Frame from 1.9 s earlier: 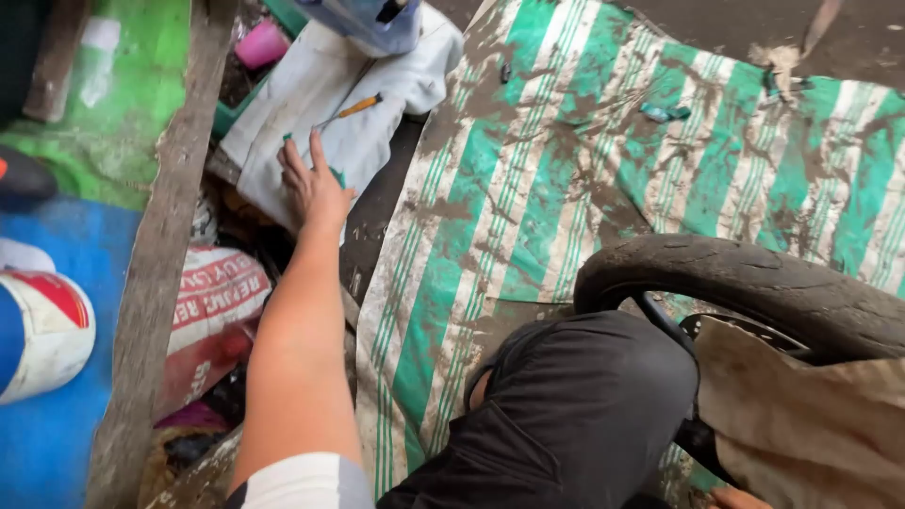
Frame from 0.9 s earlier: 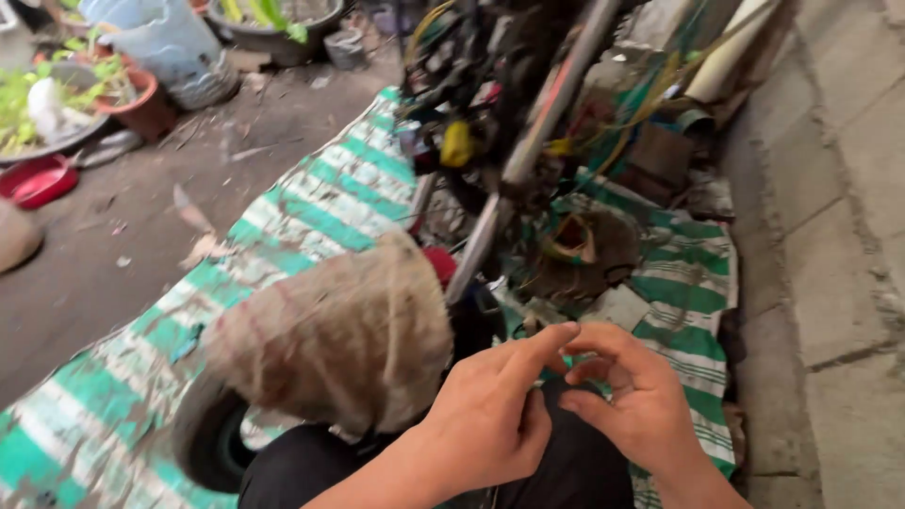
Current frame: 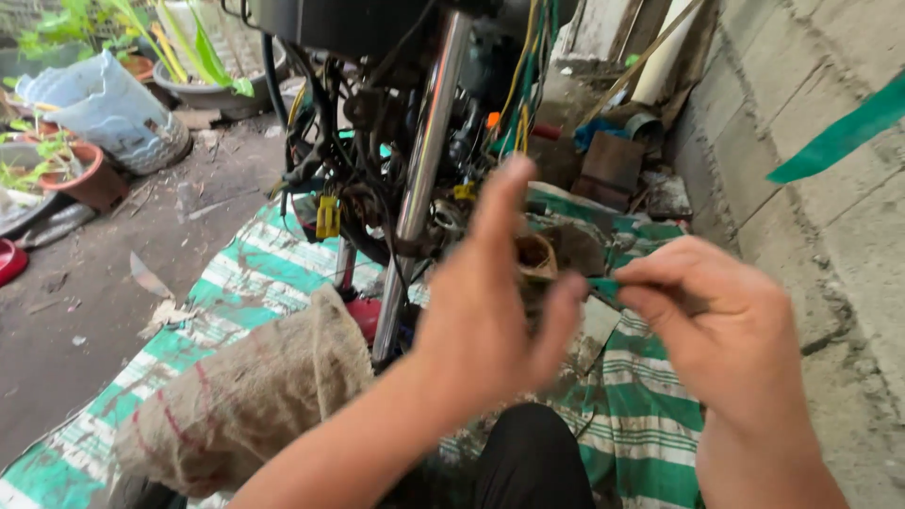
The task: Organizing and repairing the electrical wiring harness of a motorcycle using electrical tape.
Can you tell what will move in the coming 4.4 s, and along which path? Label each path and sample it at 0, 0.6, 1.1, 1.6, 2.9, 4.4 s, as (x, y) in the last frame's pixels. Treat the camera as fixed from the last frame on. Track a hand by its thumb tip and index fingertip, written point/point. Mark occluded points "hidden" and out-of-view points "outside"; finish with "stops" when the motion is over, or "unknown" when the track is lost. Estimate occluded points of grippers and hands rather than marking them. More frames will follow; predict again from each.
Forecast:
short piece of green electrical tape: (604, 288) (620, 57) (597, 53) (598, 18) (572, 23) (570, 45)
bundle of multicolored harness wires: (520, 99) (515, 140) (506, 136) (500, 136) (498, 144) (497, 151)
left hand: (570, 266)/(519, 174) (540, 15)/(524, 19) (519, 11)/(519, 24) (522, 16)/(535, 5) (552, 5)/(526, 2) (528, 17)/(518, 13)
right hand: (619, 285)/(620, 280) (635, 41)/(629, 39) (614, 38)/(608, 36) (635, 36)/(610, 6) (604, 93)/(591, 19) (576, 29)/outside

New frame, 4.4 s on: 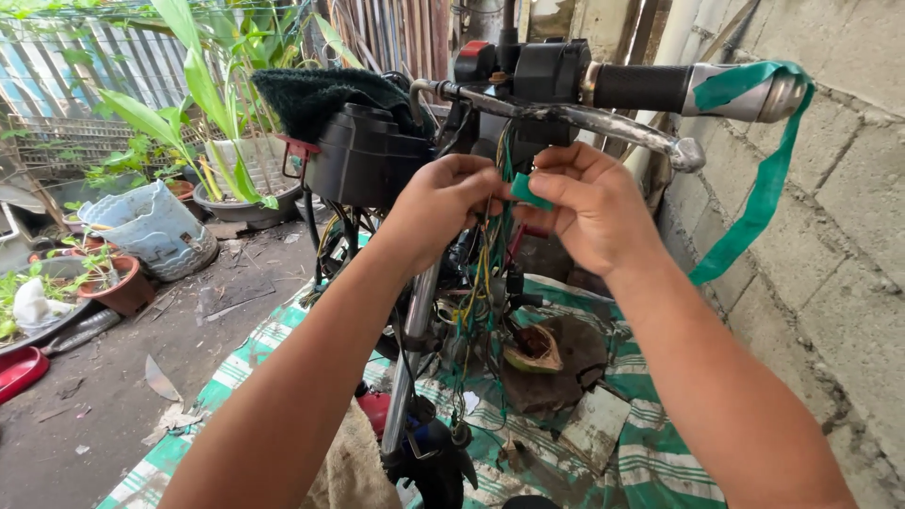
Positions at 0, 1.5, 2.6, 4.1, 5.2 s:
short piece of green electrical tape: (529, 191) (507, 179) (504, 172) (510, 177) (506, 180)
bundle of multicolored harness wires: (484, 262) (474, 248) (475, 245) (485, 247) (489, 246)
right hand: (531, 182)/(539, 162) (504, 159)/(528, 153) (501, 156)/(524, 155) stops

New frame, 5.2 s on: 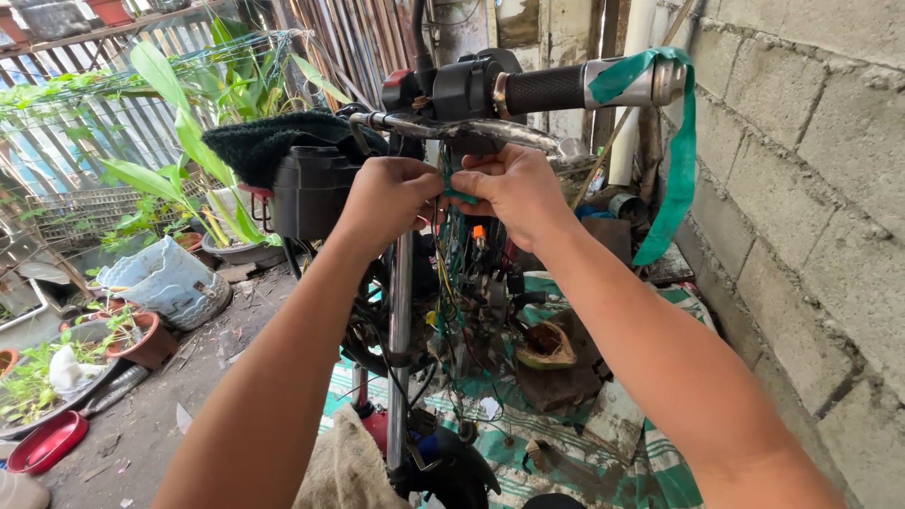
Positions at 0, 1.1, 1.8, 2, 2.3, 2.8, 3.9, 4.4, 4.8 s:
short piece of green electrical tape: (458, 192) (459, 191) (460, 192) (460, 194) (459, 194) (428, 185) (433, 185) (421, 182) (429, 184)
bundle of multicolored harness wires: (452, 257) (450, 259) (450, 260) (451, 262) (455, 273) (457, 264) (463, 267) (465, 275) (461, 285)
left hand: (442, 183)/(443, 182) (438, 178)/(443, 177) (432, 198)/(443, 182) (432, 197)/(443, 182) (445, 202)/(446, 182) (439, 185)/(445, 188) (436, 192)/(419, 210) (431, 206)/(434, 181) (433, 192)/(430, 181)
right hand: (451, 175)/(465, 168) (448, 176)/(462, 165) (457, 177)/(464, 166) (456, 179)/(465, 168) (457, 174)/(462, 169) (481, 193)/(459, 164) (458, 202)/(446, 185) (463, 227)/(439, 192) (458, 222)/(435, 188)

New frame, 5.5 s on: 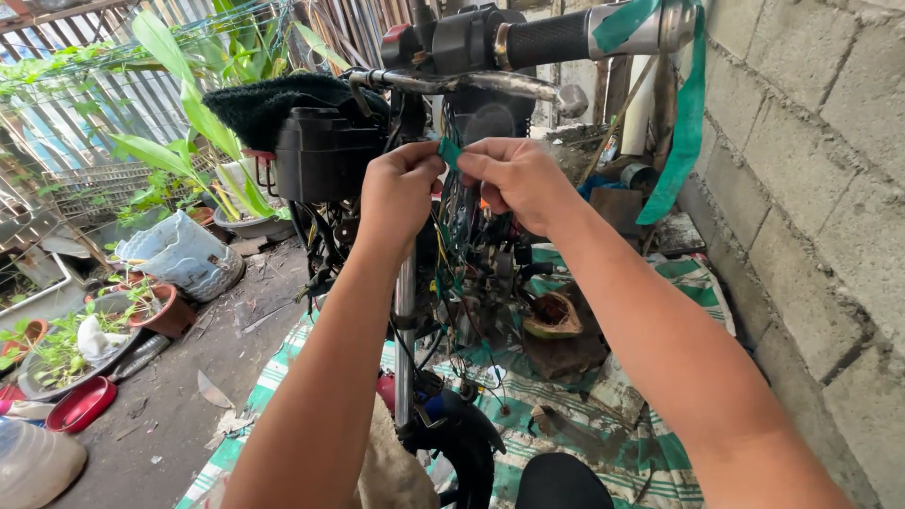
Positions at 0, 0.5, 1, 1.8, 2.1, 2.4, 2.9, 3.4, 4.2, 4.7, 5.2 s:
bundle of multicolored harness wires: (455, 226) (459, 228) (462, 226) (464, 235) (477, 242) (471, 235) (460, 231) (467, 233) (471, 254) (464, 323) (502, 288)
left hand: (437, 163)/(446, 150) (436, 161)/(442, 144) (442, 149)/(455, 157) (431, 183)/(431, 177) (443, 174)/(442, 146) (441, 163)/(440, 146) (434, 157)/(445, 158) (446, 167)/(461, 172) (463, 170)/(465, 204) (449, 232)/(443, 257) (438, 463)/(449, 466)
right hand: (459, 156)/(455, 159) (456, 162)/(451, 162) (474, 150)/(465, 170) (472, 178)/(456, 153) (471, 177)/(452, 156) (471, 178)/(452, 154) (475, 164)/(452, 148) (461, 154)/(447, 146) (450, 152)/(467, 175) unknown

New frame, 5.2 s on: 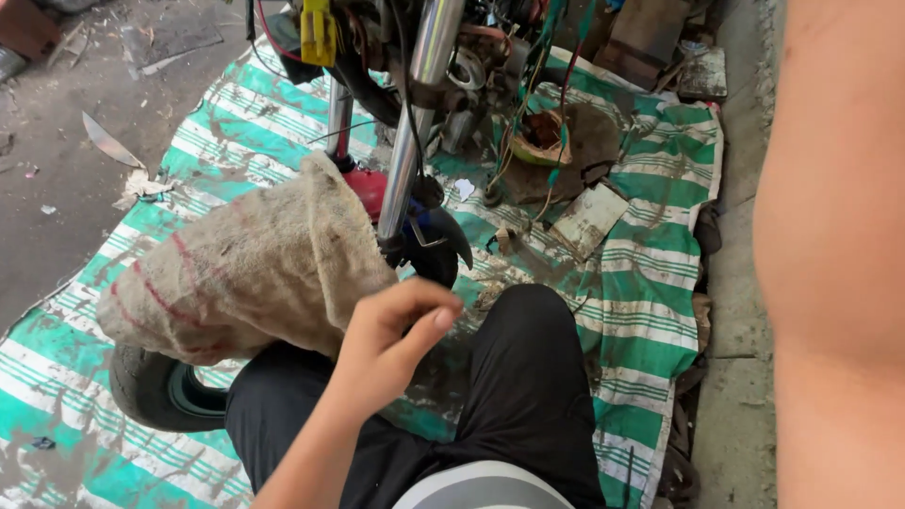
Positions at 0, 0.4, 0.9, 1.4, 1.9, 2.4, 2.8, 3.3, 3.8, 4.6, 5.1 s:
bundle of multicolored harness wires: (544, 85) (515, 85) (526, 90) (540, 96) (529, 100) (586, 150) (605, 219) (604, 251) (612, 252) (602, 243) (573, 221)
left hand: (451, 310)/(460, 312) (410, 396)/(420, 396) (400, 393)/(410, 393) (370, 388)/(386, 421) (479, 350)/(475, 324) (488, 332)/(465, 287) (555, 367)/(551, 312) (485, 354)/(505, 330) (445, 343)/(460, 319) (459, 347)/(472, 323) (509, 314)/(526, 296)
right hand: outside (703, 55)/(712, 47) unknown

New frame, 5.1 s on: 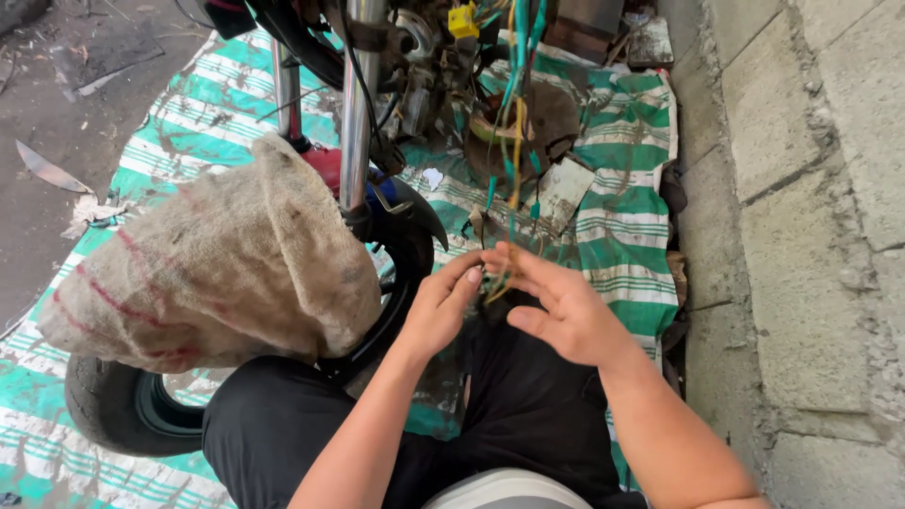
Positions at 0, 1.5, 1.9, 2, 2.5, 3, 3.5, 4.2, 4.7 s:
bundle of multicolored harness wires: (516, 148) outside outside outside outside outside outside hidden hidden

